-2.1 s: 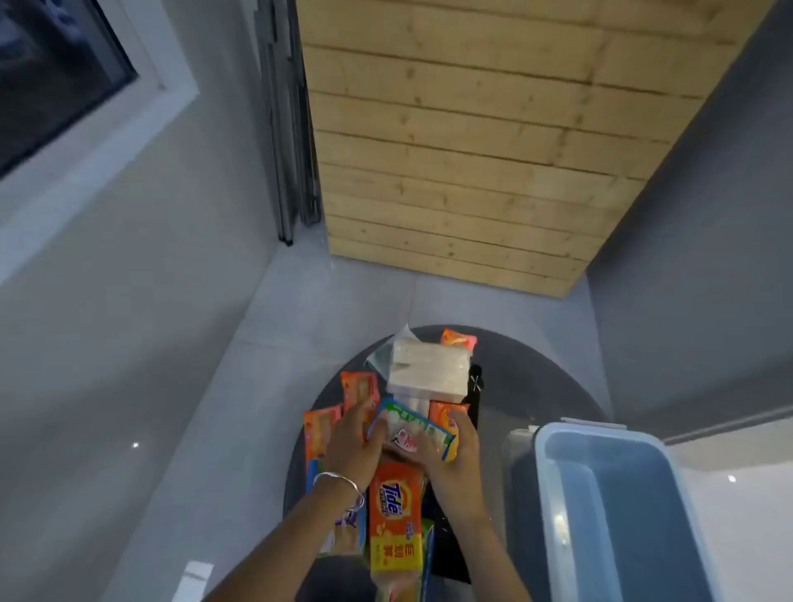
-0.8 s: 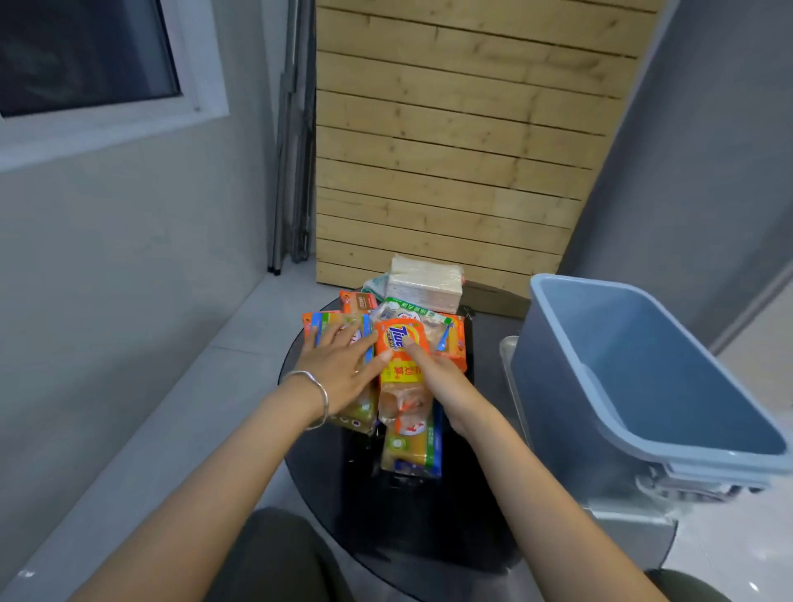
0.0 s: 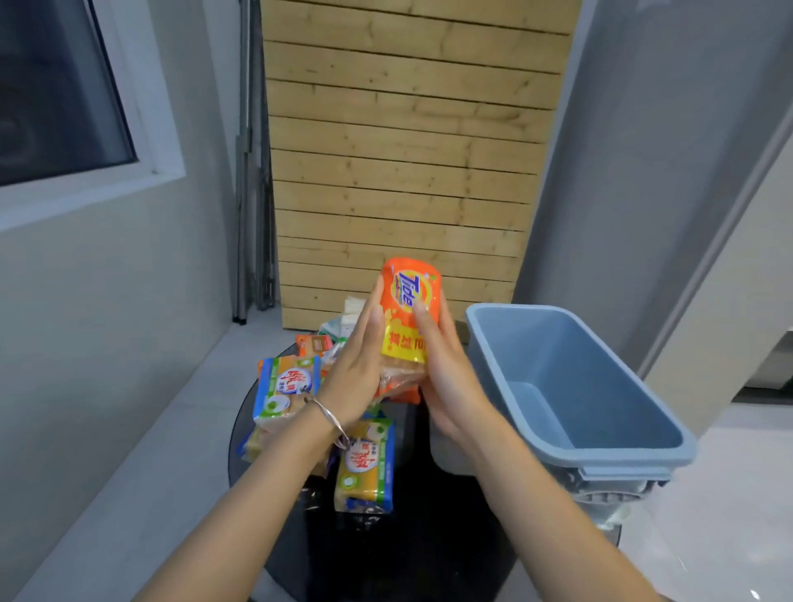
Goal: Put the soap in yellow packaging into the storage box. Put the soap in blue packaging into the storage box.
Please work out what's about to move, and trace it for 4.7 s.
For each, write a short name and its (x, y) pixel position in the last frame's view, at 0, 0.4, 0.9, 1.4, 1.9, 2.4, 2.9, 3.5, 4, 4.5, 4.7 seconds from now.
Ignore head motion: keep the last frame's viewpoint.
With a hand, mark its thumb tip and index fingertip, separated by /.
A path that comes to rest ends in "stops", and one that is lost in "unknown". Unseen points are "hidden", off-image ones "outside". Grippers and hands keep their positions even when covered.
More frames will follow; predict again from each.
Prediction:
orange and yellow Tide soap pack: (408, 317) (541, 304) (503, 376) (502, 382) (509, 383) stops
thick blue-edged soap pack: (286, 391) (286, 391) (286, 391) (286, 391) (286, 391) (289, 399) (296, 392) (458, 290) (563, 342) (552, 377) (551, 386)
left hand: (392, 304)/(391, 273) (510, 296)/(507, 267) (483, 336)/(469, 310) (481, 333)/(465, 309) (448, 323)/(439, 309) (272, 351)/(264, 344) (279, 375)/(295, 372) (443, 285)/(426, 261) (541, 328)/(539, 341) (528, 367)/(522, 370) (526, 363)/(522, 360)
right hand: (418, 301)/(420, 282) (540, 286)/(523, 279) (492, 355)/(498, 365) (482, 368)/(478, 379) (528, 293)/(521, 290) (329, 344)/(339, 342) (287, 377)/(290, 377) (484, 267)/(449, 276) (590, 300)/(546, 324) (546, 323)/(525, 352) (547, 324)/(530, 352)

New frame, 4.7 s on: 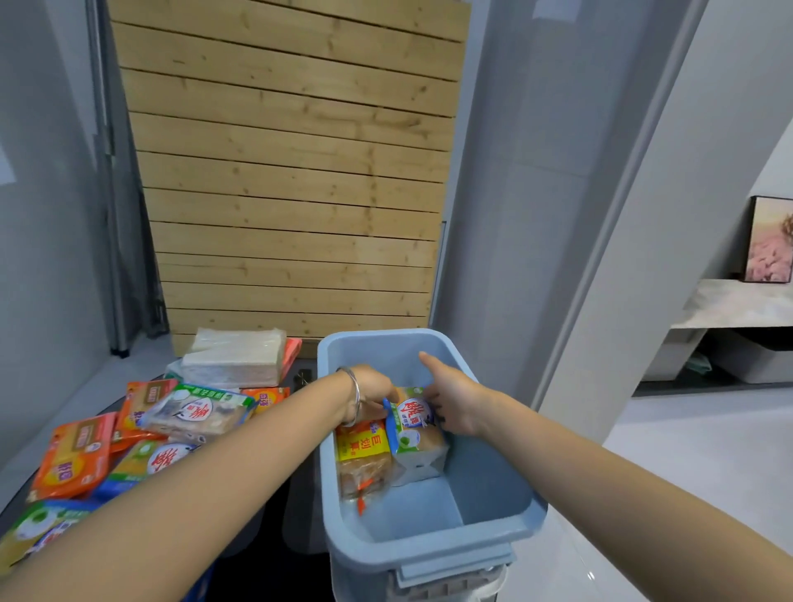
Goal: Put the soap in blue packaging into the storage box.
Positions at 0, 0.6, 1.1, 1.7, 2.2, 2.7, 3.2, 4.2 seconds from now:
yellow soap bar in blue-green wrapper: (175, 563) (175, 563) (178, 570) (190, 563) (254, 385) (400, 465) (382, 499) (376, 510)
yellow soap bar in blue-green wrapper: (43, 528) (43, 528) (66, 554) (63, 555) (90, 420) (242, 407) (261, 401) (410, 399)
left hand: (399, 400)/(396, 395) (221, 368)/(233, 348) (75, 524)/(43, 504) (73, 525)/(44, 505) (92, 364)/(99, 373) (237, 356)/(243, 366) (248, 355)/(256, 361) (401, 351)/(399, 357)
right hand: (416, 354)/(403, 386) (279, 363)/(281, 345) (136, 531)/(191, 513) (171, 536)/(219, 498) (257, 358)/(250, 365) (393, 448)/(393, 452) (386, 483)/(378, 489) (479, 339)/(467, 335)

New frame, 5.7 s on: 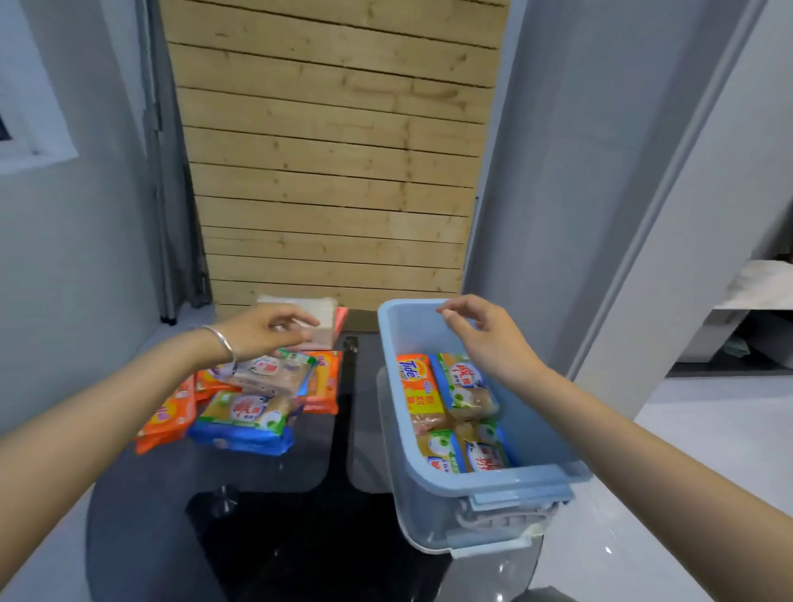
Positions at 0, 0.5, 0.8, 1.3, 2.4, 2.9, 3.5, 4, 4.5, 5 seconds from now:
pale soap bar in clear green-edged wrapper: (269, 371) (264, 369) (270, 370) (267, 384) (462, 336) (440, 441) stops
yellow soap bar in blue-green wrapper: (245, 418) (245, 418) (253, 420) (257, 436) (311, 338) (352, 332) (466, 349) (500, 438) stops
left hand: (303, 338)/(313, 327) (220, 394)/(220, 374) (233, 423)/(235, 386) (238, 461)/(216, 426) (317, 331)/(319, 339) (358, 325)/(363, 335) (483, 342)/(456, 351) (455, 389)/(454, 391) (450, 407)/(458, 403) (449, 373)/(433, 386)
right hand: (436, 312)/(427, 312) (265, 369)/(292, 350) (268, 396)/(303, 363) (268, 388)/(288, 385) (458, 290)/(467, 287) (417, 399)/(419, 414) (468, 289)/(454, 293) (478, 396)/(478, 391) (472, 368)/(477, 402) (471, 344)/(461, 376)

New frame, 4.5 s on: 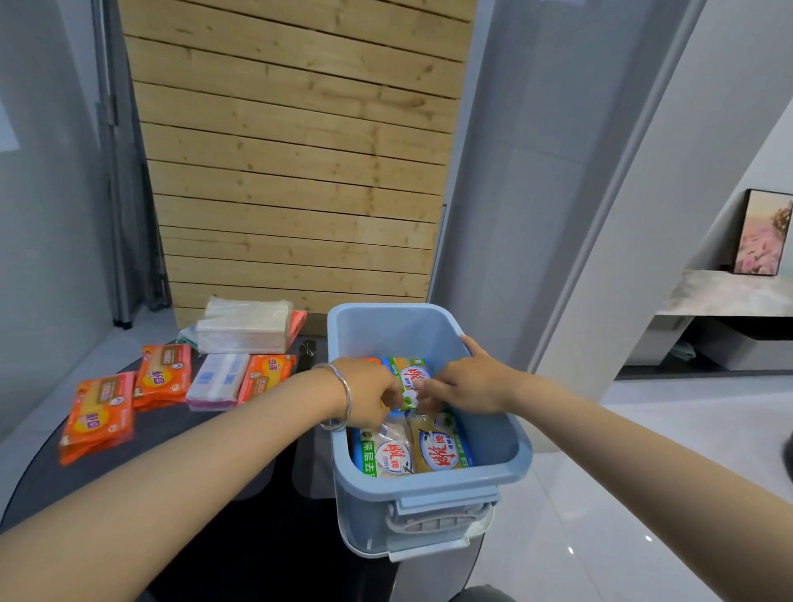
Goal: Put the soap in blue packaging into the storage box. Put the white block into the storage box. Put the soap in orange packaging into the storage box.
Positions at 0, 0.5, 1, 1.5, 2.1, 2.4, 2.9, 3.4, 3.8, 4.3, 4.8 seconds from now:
white wrapped block: (244, 325) (244, 325) (244, 325) (241, 324) (244, 249) (348, 241) (407, 335) (396, 358) (388, 358) (392, 353) (392, 353)
left hand: (392, 409)/(402, 405) (391, 375)/(378, 389) (212, 319)/(223, 316) (219, 300)/(218, 307) (226, 226)/(225, 230) (338, 219)/(336, 223) (402, 271)/(411, 309) (381, 295)/(348, 268) (347, 343)/(344, 319) (273, 335)/(251, 317) (162, 380)/(113, 369)
right hand: (415, 371)/(422, 404) (414, 346)/(405, 379) (288, 308)/(290, 308) (245, 296)/(272, 311) (248, 244)/(285, 239) (368, 238)/(371, 229) (420, 299)/(422, 308) (393, 346)/(400, 289) (393, 383)/(391, 293) (327, 327)/(336, 274) (227, 363)/(276, 365)

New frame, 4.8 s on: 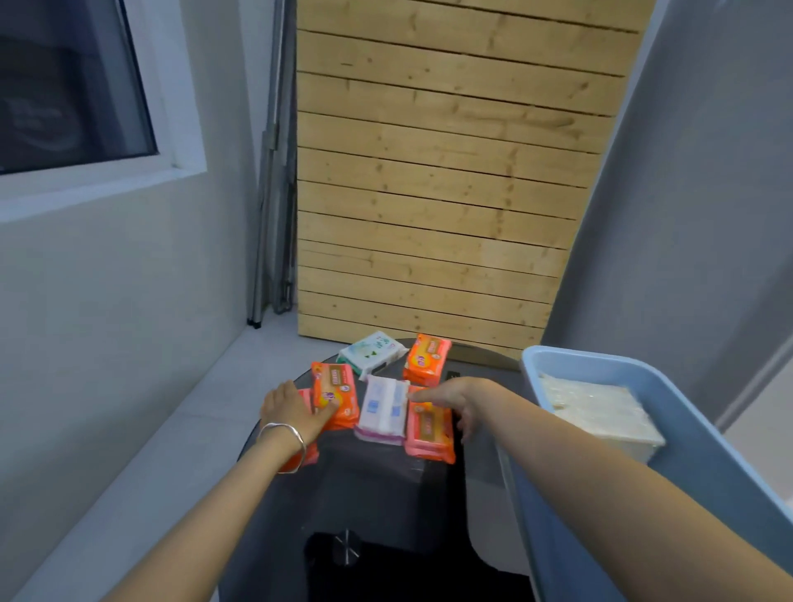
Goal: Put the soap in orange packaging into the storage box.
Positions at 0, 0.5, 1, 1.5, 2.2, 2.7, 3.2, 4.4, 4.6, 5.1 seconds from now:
orange soap bar: (430, 426) (421, 417) (478, 364) (614, 499) (605, 525) (605, 525) (606, 511) (609, 502) stops
orange soap bar: (300, 431) (291, 428) (342, 419) (484, 429) (672, 471) (687, 512) (683, 516) (661, 492) stops
white and pink rose soap pack: (383, 408) (383, 408) (383, 408) (383, 408) (383, 408) (383, 408) (383, 408) (388, 400) (401, 400) (504, 366)
left hand: (335, 401)/(289, 382) (322, 415)/(273, 396) (371, 391)/(324, 371) (505, 388)/(458, 375) (664, 411)/(619, 396) (676, 473)/(638, 433) (620, 551)/(608, 454) (408, 420)/(371, 378) (411, 416)/(382, 379) (494, 352)/(529, 375)
right hand: (402, 396)/(435, 399) (404, 405)/(423, 407) (468, 337)/(456, 348) (604, 470)/(581, 464) (722, 387)/(725, 380) (676, 419)/(667, 398) (663, 536)/(623, 454) (486, 387)/(480, 380) (486, 388)/(479, 382) (552, 372)/(536, 312)

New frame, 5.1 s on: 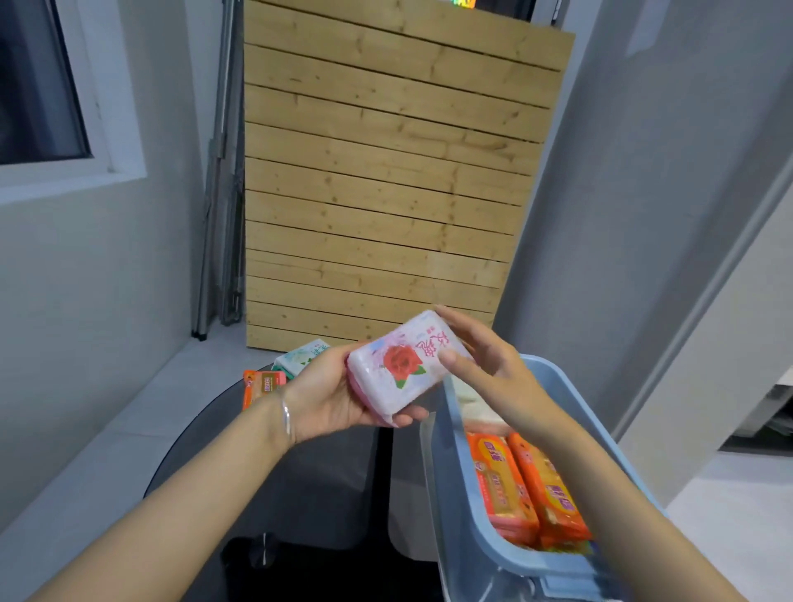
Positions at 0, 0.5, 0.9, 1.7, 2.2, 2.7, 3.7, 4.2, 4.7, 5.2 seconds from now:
white and pink rose soap pack: (406, 364) (554, 436) (551, 524) (550, 531) stops
orange soap bar: (261, 387) (261, 387) (261, 387) (261, 387) (268, 401) (265, 403) (370, 339) (407, 366) (535, 424) (563, 467)
orange soap bar: (363, 365) (363, 365) (363, 365) (363, 365) (359, 364) (361, 371) (456, 329) (495, 460) (498, 485) (498, 485)
left hand: (394, 351)/(427, 371) (504, 364)/(543, 424) (436, 359)/(460, 365) (274, 371)/(261, 368) (298, 399)/(253, 385) (287, 409)/(256, 384) (393, 317)/(361, 302) (427, 343)/(391, 328) (531, 402)/(500, 359) (571, 451)/(529, 406)
right hand: (438, 365)/(432, 314) (569, 468)/(535, 404) (550, 518)/(543, 538) (379, 340)/(378, 337) (342, 349)/(387, 356) (336, 376)/(380, 381) (467, 322)/(460, 316) (500, 445)/(497, 446) (575, 364)/(551, 381) (581, 400)/(545, 417)

